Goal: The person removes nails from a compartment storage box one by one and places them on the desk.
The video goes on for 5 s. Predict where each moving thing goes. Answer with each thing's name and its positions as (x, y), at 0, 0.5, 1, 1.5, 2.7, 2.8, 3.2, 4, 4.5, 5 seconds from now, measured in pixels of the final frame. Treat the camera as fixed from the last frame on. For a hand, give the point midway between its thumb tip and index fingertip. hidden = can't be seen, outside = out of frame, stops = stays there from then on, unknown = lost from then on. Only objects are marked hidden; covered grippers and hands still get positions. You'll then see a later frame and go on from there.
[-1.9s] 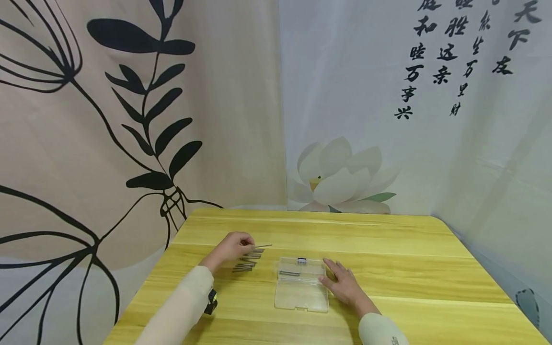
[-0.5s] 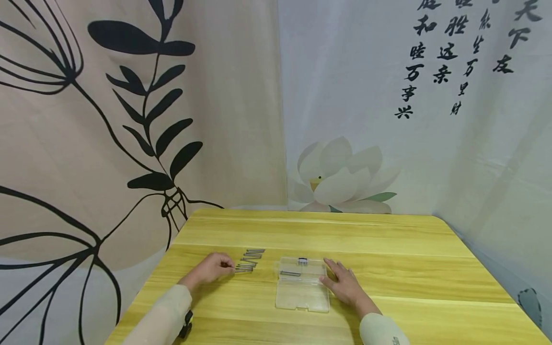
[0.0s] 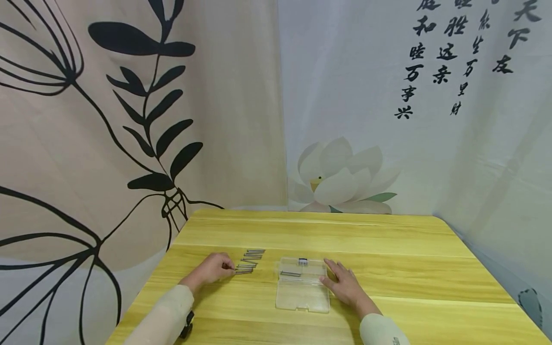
left hand: (230, 273) (232, 269) (246, 257) (270, 259) (290, 271) stops

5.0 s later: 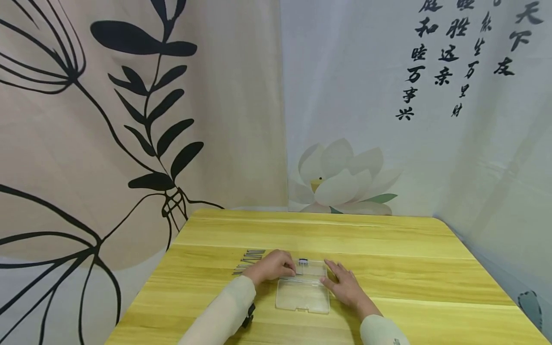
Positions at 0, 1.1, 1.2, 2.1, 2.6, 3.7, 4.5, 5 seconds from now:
thin metal nail: (297, 275) (301, 265) (302, 263) (277, 253) (261, 254) (248, 273) (244, 276) (243, 276)
left hand: (290, 275) (291, 265) (291, 262) (265, 254) (249, 255) (240, 272) stops

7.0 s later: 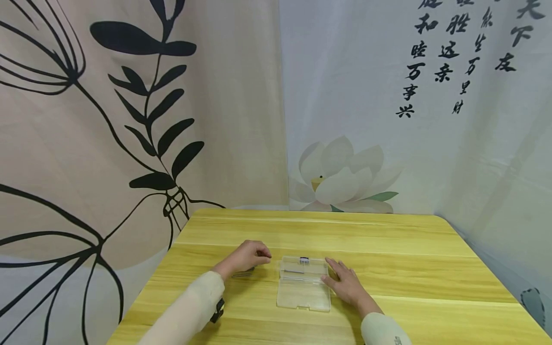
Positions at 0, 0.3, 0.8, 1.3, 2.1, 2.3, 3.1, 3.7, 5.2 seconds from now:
left hand: (266, 259) (274, 260) (285, 266) (289, 269) stops

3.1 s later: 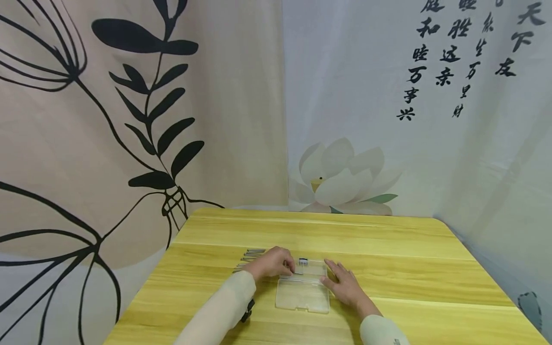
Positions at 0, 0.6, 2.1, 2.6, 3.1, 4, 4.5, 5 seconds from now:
thin metal nail: (297, 274) (297, 274) (298, 272) (296, 257) (281, 250) (255, 258) (247, 269) (243, 277)
left hand: (288, 275) (289, 275) (289, 271) (284, 259) (268, 252) (244, 259) (235, 268) (233, 275)

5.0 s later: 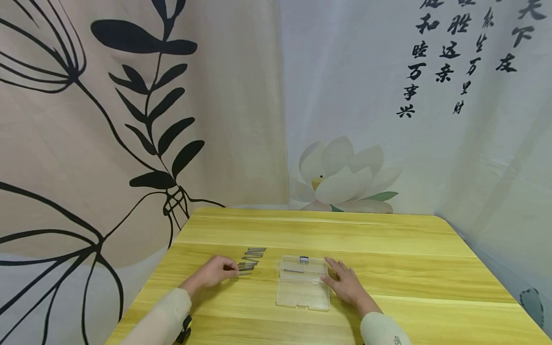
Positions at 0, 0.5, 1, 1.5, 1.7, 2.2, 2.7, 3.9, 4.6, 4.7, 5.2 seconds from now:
left hand: (234, 274) (234, 276) (233, 278) (236, 270) (240, 265) (252, 260) (269, 257) (289, 266) (291, 271) stops

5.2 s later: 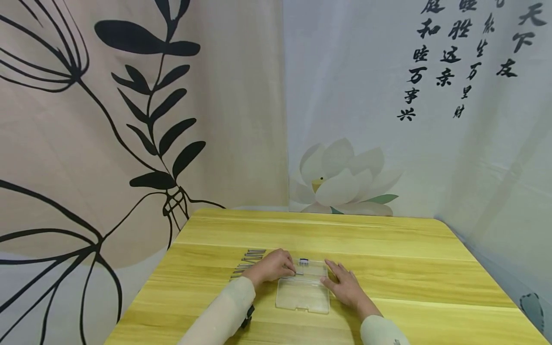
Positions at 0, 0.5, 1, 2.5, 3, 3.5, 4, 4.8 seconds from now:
thin metal nail: (297, 275) (297, 276) (297, 276) (298, 260) (289, 257) (278, 255) (262, 258) (247, 274)
left hand: (290, 274) (290, 275) (290, 275) (286, 261) (278, 257) (266, 254) (251, 255) (235, 272)

